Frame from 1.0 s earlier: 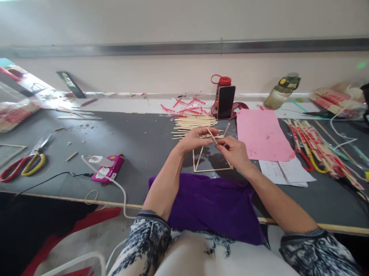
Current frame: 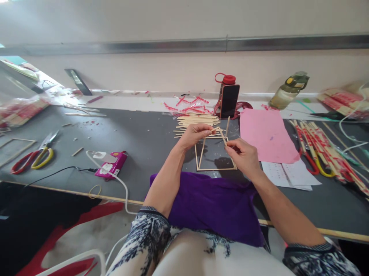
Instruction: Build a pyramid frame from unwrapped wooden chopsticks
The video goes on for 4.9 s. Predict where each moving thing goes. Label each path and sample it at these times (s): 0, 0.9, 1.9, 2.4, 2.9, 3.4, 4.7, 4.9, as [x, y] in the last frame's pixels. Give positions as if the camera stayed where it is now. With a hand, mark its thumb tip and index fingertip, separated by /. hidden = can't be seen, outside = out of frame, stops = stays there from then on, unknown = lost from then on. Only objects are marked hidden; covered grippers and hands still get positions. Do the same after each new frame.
left hand: [213, 133]/[214, 132] [212, 132]/[214, 132] [211, 131]/[214, 127] [210, 127]/[212, 124] [198, 153]/[199, 153] [198, 171]/[198, 171] stops
right hand: [228, 148]/[225, 148] [227, 147]/[224, 147] [229, 146]/[227, 143] [232, 145]/[229, 143] [240, 146]/[236, 145] [242, 156]/[238, 155] [231, 139]/[229, 140] [230, 139]/[229, 140]

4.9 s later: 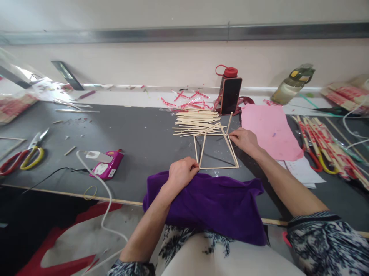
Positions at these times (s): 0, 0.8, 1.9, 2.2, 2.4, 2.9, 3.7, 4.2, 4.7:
left hand: [197, 167]/[197, 169] [197, 167]/[197, 169] [196, 168]/[197, 170] [196, 168]/[197, 170] [196, 168]/[197, 170] [196, 168]/[197, 169] [197, 167]/[197, 168] [197, 168]/[197, 167] [212, 140]/[214, 138]
right hand: [231, 136]/[230, 137] [231, 136]/[230, 136] [204, 144]/[203, 142] [204, 142]/[203, 146] [203, 142]/[203, 147] [205, 143]/[206, 145] [207, 146]/[206, 149] stops

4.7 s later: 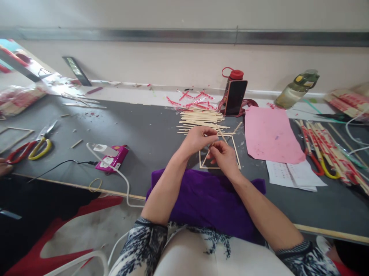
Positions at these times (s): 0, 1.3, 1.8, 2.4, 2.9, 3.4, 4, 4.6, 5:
left hand: [216, 138]/[218, 137] [220, 136]/[220, 135] [222, 138]/[221, 136] [220, 137]/[219, 135] [223, 138]/[222, 136] [223, 136]/[223, 136] [220, 135]/[223, 131] [221, 133]/[222, 133] [220, 128]/[219, 129]
right hand: [211, 147]/[210, 148] [223, 145]/[223, 145] [227, 143]/[225, 142] [231, 144]/[229, 143] [231, 142]/[229, 140] [230, 141]/[228, 140] [229, 143]/[225, 133] stops

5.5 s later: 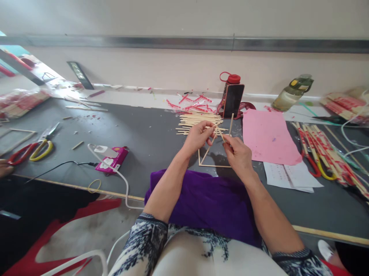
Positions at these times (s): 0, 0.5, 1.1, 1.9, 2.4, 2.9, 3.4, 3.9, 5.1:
left hand: [216, 129]/[216, 129] [216, 129]/[216, 128] [215, 131]/[216, 124] [217, 139]/[210, 127] [216, 141]/[214, 133] [211, 142]/[210, 140] [204, 140]/[202, 147] [199, 142]/[200, 149] [196, 131]/[196, 140]
right hand: [226, 145]/[221, 136] [226, 145]/[222, 137] [226, 146]/[225, 138] [227, 146]/[224, 139] [230, 145]/[227, 139] [247, 141]/[244, 137] [242, 144]/[238, 142] [239, 146]/[236, 144] [239, 144]/[236, 145]

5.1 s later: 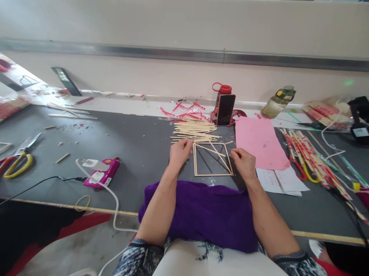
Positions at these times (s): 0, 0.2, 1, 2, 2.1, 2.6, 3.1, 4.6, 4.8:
left hand: [192, 141]/[192, 149] [192, 146]/[190, 151] [194, 153]/[192, 155] [193, 153]/[192, 157] [193, 153]/[192, 157] [193, 153]/[192, 156] [192, 152]/[192, 155] [211, 146]/[212, 145] [209, 141]/[211, 141]
right hand: [233, 152]/[231, 153] [234, 153]/[231, 154] [235, 154]/[233, 155] [230, 158]/[228, 156] [230, 158]/[228, 156] [230, 158]/[228, 155] [231, 156]/[230, 155] [227, 135]/[225, 136] [227, 134]/[226, 136]

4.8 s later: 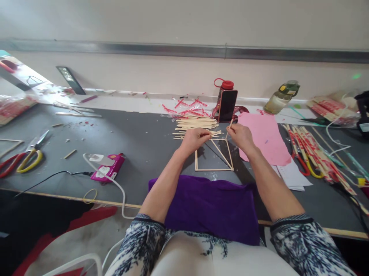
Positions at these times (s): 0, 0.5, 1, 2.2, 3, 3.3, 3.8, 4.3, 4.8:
left hand: [211, 137]/[213, 136] [210, 131]/[210, 134] [209, 130]/[210, 133] [213, 128]/[213, 133] [213, 129]/[213, 132] [213, 129]/[212, 132] [216, 127]/[219, 124] [217, 127]/[220, 128] [218, 126]/[219, 128]
right hand: [229, 129]/[227, 131] [228, 129]/[227, 133] [228, 129]/[227, 133] [220, 132]/[222, 135] [219, 133]/[221, 134] [221, 133]/[223, 134] [220, 133]/[222, 134] [221, 133]/[223, 134] [228, 133]/[227, 131]

